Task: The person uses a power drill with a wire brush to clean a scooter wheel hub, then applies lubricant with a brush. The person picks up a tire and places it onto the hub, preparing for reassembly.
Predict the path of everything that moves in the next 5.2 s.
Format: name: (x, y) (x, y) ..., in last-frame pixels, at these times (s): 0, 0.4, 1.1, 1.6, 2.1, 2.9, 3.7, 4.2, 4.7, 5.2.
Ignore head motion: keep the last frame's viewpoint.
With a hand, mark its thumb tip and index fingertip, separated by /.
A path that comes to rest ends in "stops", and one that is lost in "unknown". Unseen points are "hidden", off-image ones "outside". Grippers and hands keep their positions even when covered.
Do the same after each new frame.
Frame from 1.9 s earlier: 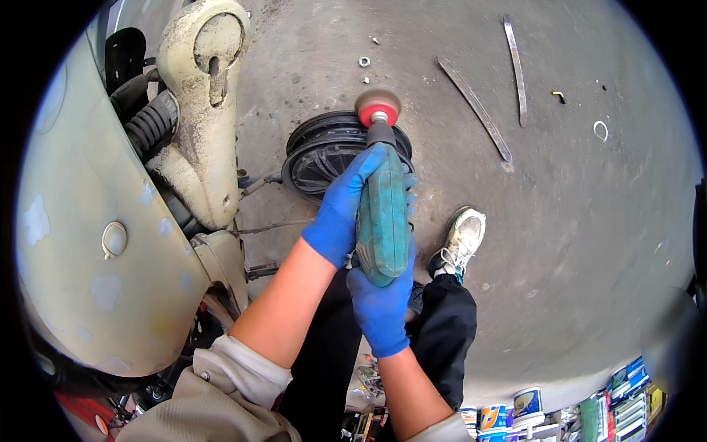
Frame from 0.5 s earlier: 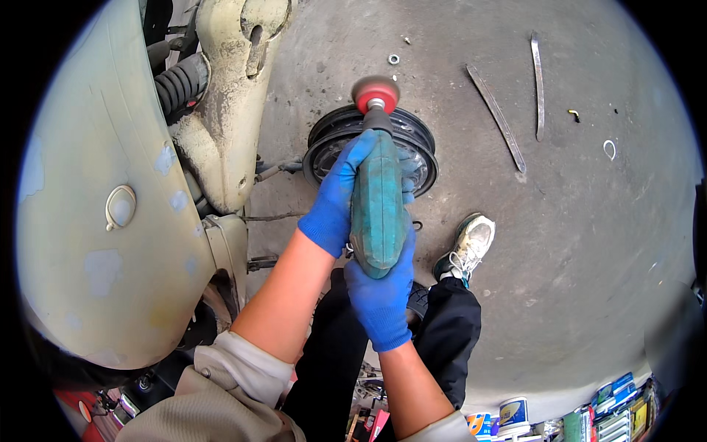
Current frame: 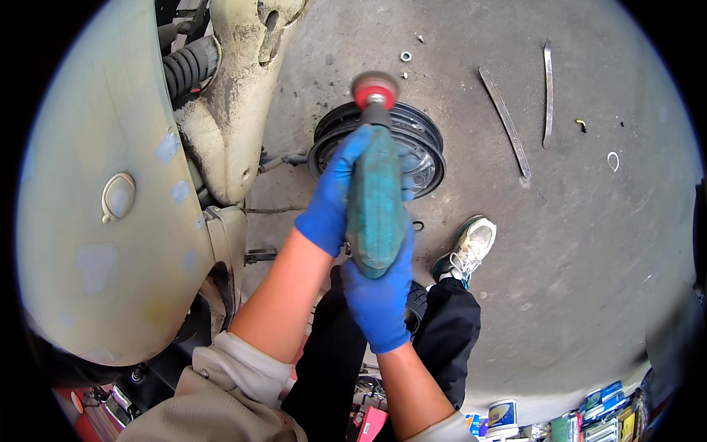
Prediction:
teal power drill with red wire brush: (376, 188) (385, 193) (344, 191) (406, 197) (341, 186) (496, 206) (500, 209) (481, 208) (443, 201) (411, 192)
left hand: (360, 127)/(399, 151) (374, 133)/(411, 155) (323, 133)/(370, 151) (389, 134)/(430, 159) (312, 132)/(370, 143) (325, 152)/(308, 139) (356, 126)/(357, 114) (490, 160)/(480, 182) (449, 151)/(455, 167) (413, 133)/(433, 154)
right hand: (350, 260)/(394, 213) (359, 264)/(410, 217) (324, 254)/(380, 206) (365, 260)/(413, 222) (330, 243)/(376, 193) (460, 253)/(471, 221) (471, 248)/(475, 222) (446, 263)/(454, 230) (394, 270)/(423, 234) (372, 261)/(422, 220)

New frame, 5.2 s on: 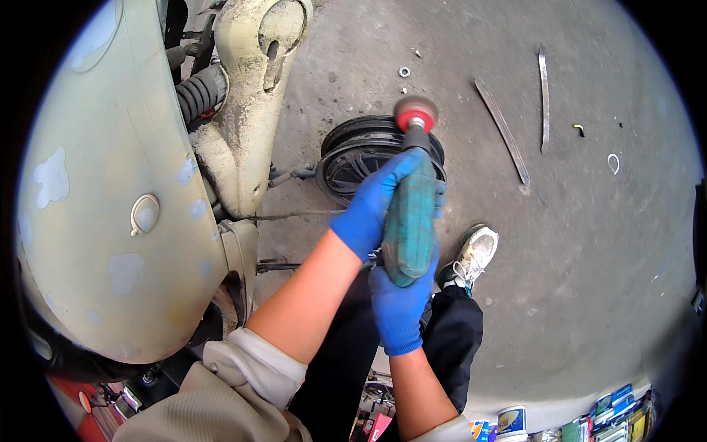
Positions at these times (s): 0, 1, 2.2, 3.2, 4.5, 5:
teal power drill with red wire brush: (412, 206) (364, 203) (393, 205) (377, 204) (504, 235) (499, 222)
black scooter wheel hub: (378, 164) (378, 164) (378, 164) (378, 164) (383, 164) (398, 161)
left hand: (413, 151)/(433, 170) (350, 145)/(391, 161) (388, 145)/(420, 169) (361, 147)/(405, 164) (330, 151)/(328, 148) (361, 144)/(358, 139)
right hand: (376, 269)/(423, 231) (339, 264)/(385, 221) (371, 270)/(420, 223) (348, 260)/(404, 220) (475, 278)/(482, 249) (465, 267)/(469, 238)

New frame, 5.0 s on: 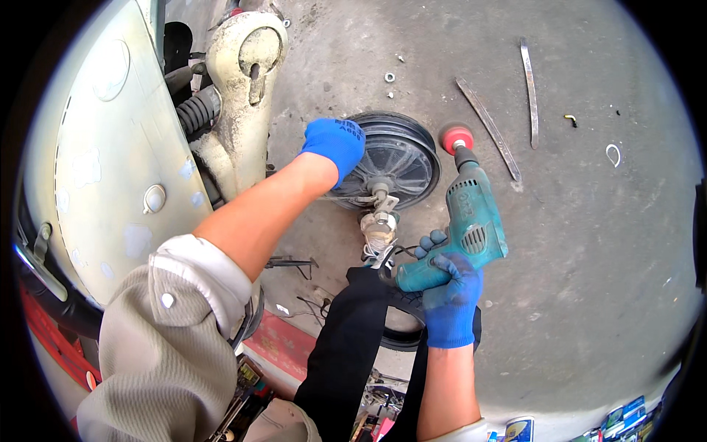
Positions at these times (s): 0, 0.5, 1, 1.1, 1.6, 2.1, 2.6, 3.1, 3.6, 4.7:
teal power drill with red wire brush: (473, 213) (452, 208) (396, 195) (379, 194) (426, 206) (420, 205) (397, 195) (342, 194) (372, 195) (405, 200)
black scooter wheel hub: (382, 161) (367, 160) stops
left hand: (344, 147)/(342, 143) (443, 163)/(442, 178) (388, 144)/(404, 155) (377, 143)/(397, 154) (429, 163)/(435, 175) (419, 160)/(429, 171) (388, 147)/(410, 160) (328, 146)/(364, 156) (362, 147)/(398, 158) (403, 152)/(419, 164)
right hand: (436, 258)/(445, 230) (415, 256)/(428, 230) (361, 256)/(394, 220) (353, 256)/(389, 219) (381, 260)/(412, 235) (378, 260)/(412, 231) (364, 256)/(406, 220) (328, 256)/(367, 205) (348, 254)/(392, 210) (377, 259)/(400, 227)

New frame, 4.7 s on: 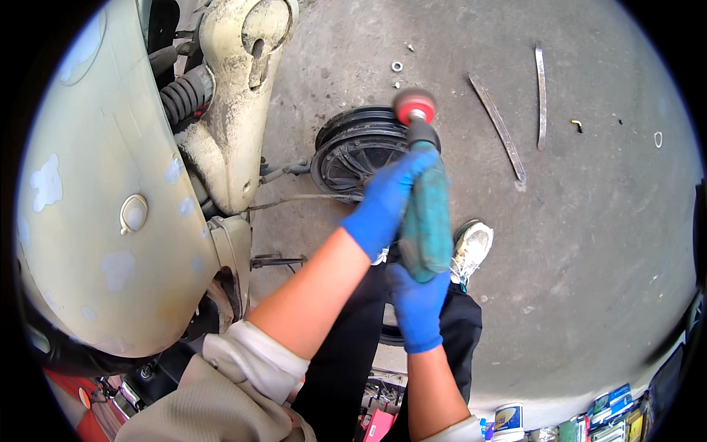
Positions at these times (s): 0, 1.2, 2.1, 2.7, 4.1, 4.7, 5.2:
teal power drill with red wire brush: (426, 203) (501, 211) (384, 195) (403, 200) (374, 191) (445, 212) (439, 210)
left hand: (429, 152)/(440, 165) (346, 146)/(349, 140) (379, 134)/(413, 158) (399, 146)/(429, 167) (365, 135)/(404, 156) (447, 166)/(454, 181) (443, 162)/(454, 178)
right hand: (395, 265)/(418, 232) (472, 255)/(473, 226) (361, 265)/(405, 216) (369, 266)/(405, 227) (357, 255)/(410, 206) (400, 273)/(429, 242) (398, 267)/(421, 241)

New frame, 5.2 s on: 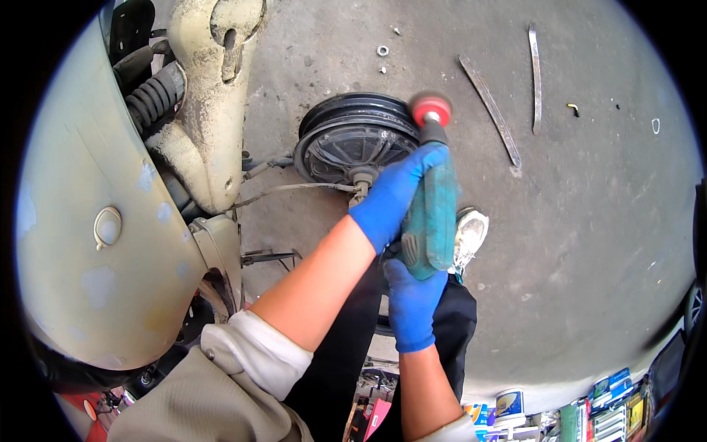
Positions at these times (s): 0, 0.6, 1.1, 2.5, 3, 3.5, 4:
teal power drill with red wire brush: (432, 201) (442, 189) (445, 184) (482, 210) (428, 197) (417, 198) (376, 194)
left hand: (435, 150)/(447, 167) (439, 137)/(447, 153) (442, 132)/(451, 152) (379, 137)/(367, 137) (434, 137)/(441, 156) (420, 137)/(429, 158) (374, 128)/(400, 151)
right hand: (391, 262)/(414, 234) (399, 255)/(419, 226) (407, 254)/(420, 222) (445, 268)/(457, 232) (387, 264)/(426, 224) (377, 268)/(412, 226) (351, 266)/(396, 217)

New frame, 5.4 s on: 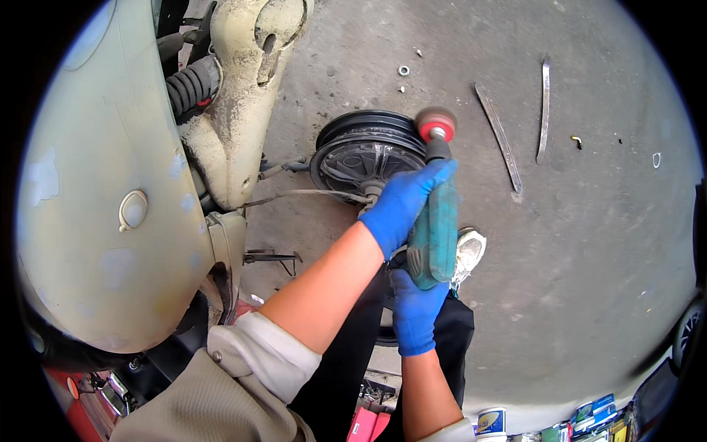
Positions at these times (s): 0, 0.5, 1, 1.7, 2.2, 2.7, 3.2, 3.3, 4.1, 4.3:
teal power drill with red wire brush: (436, 217) (430, 214) (433, 217) (327, 201) (480, 280) (387, 422) outside outside outside outside
left hand: (445, 164)/(450, 184) (438, 158)/(447, 180) (440, 158)/(449, 183) (308, 148)/(347, 164) (488, 221)/(502, 235) (325, 404)/(344, 382) outside outside outside outside
right hand: (393, 275)/(428, 243) (387, 269)/(437, 236) (393, 272)/(431, 241) (324, 260)/(357, 206) (449, 354)/(488, 310) (438, 441)/(437, 411) outside outside (242, 427)/(241, 419) outside

